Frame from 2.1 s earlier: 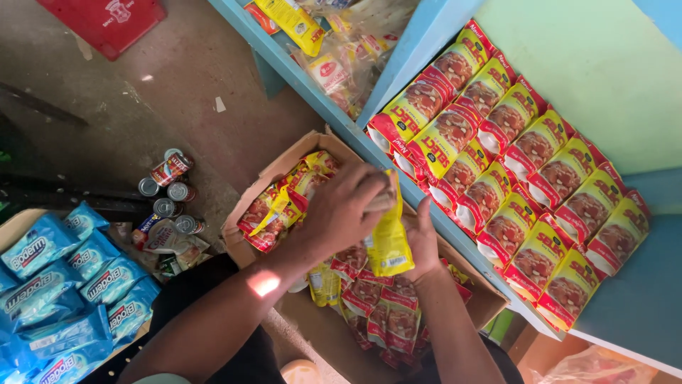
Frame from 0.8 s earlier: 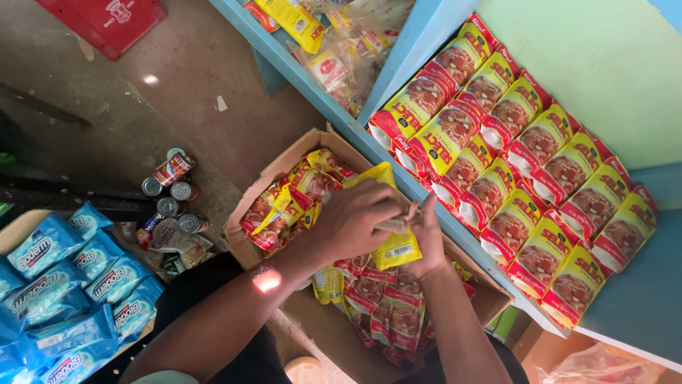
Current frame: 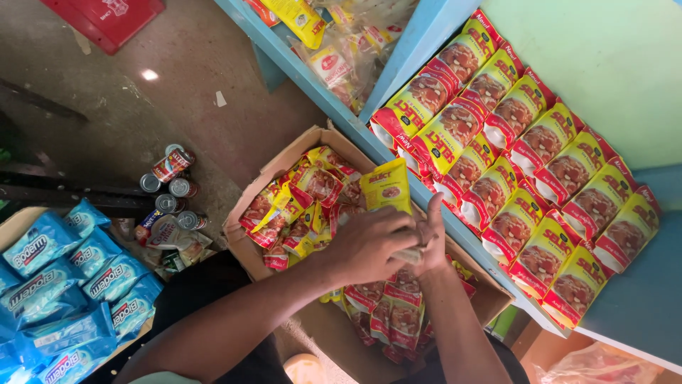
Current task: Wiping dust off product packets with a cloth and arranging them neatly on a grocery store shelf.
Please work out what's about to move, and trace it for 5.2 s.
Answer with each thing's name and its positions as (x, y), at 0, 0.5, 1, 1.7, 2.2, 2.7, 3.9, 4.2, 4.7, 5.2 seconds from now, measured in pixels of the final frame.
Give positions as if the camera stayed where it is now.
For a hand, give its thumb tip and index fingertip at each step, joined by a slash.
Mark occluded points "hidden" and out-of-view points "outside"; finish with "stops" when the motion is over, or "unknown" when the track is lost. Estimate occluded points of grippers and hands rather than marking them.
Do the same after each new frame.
yellow and red sauce pouch: (390, 208) (384, 225) (413, 208) (444, 198) (407, 212) (436, 197) (390, 228) (394, 222) (398, 225) (396, 218)
beige cloth: (408, 253) (378, 182) (361, 197) (381, 248) (359, 205) (379, 239) (380, 184) (391, 205) (395, 216) (354, 177)
left hand: (406, 255)/(416, 241) (379, 184)/(382, 170) (368, 167)/(365, 148) (404, 227)/(404, 211) (375, 176)/(370, 162) (399, 218)/(399, 201) (386, 190)/(380, 173) (391, 214)/(392, 193) (397, 220)/(396, 206) (366, 166)/(355, 153)
right hand: (446, 195)/(387, 195) (434, 203)/(375, 205) (439, 209)/(405, 187) (460, 205)/(443, 181) (425, 215)/(402, 194) (456, 201)/(436, 183) (444, 203)/(384, 198) (435, 208)/(393, 202) (439, 208)/(399, 202) (442, 209)/(399, 198)

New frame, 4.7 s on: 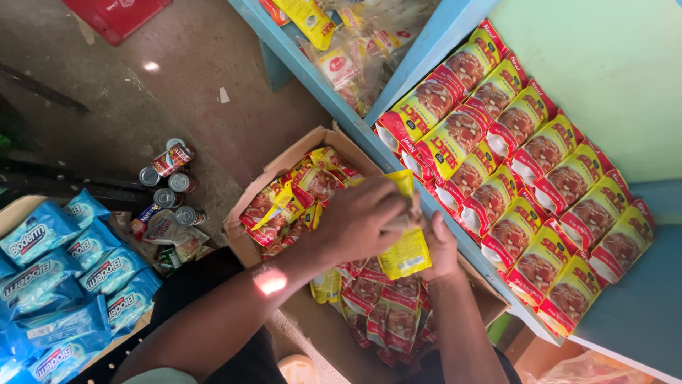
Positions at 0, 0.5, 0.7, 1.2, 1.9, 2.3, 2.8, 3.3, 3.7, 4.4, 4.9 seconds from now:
yellow and red sauce pouch: (401, 228) (399, 222) (423, 208) (475, 204) (452, 208) (444, 208) (448, 207) (461, 207) (452, 202) (450, 203) (401, 203)
beige cloth: (401, 220) (361, 179) (359, 189) (400, 260) (400, 235) (385, 221) (384, 255) (390, 259) (385, 261) (361, 229) (348, 258)
left hand: (403, 224)/(402, 210) (374, 168)/(363, 155) (364, 150)/(369, 148) (417, 247)/(412, 224) (407, 227)/(400, 222) (402, 213)/(389, 203) (404, 227)/(393, 217) (417, 240)/(413, 223) (406, 229)/(406, 225) (387, 208)/(388, 183) (397, 224)/(405, 209)
right hand: (443, 213)/(403, 205) (446, 214)/(402, 202) (463, 213)/(422, 185) (484, 214)/(478, 175) (440, 215)/(437, 181) (427, 211)/(427, 186) (439, 211)/(437, 189) (459, 206)/(449, 182) (445, 205)/(438, 185) (452, 207)/(446, 189) (427, 226)/(420, 189)

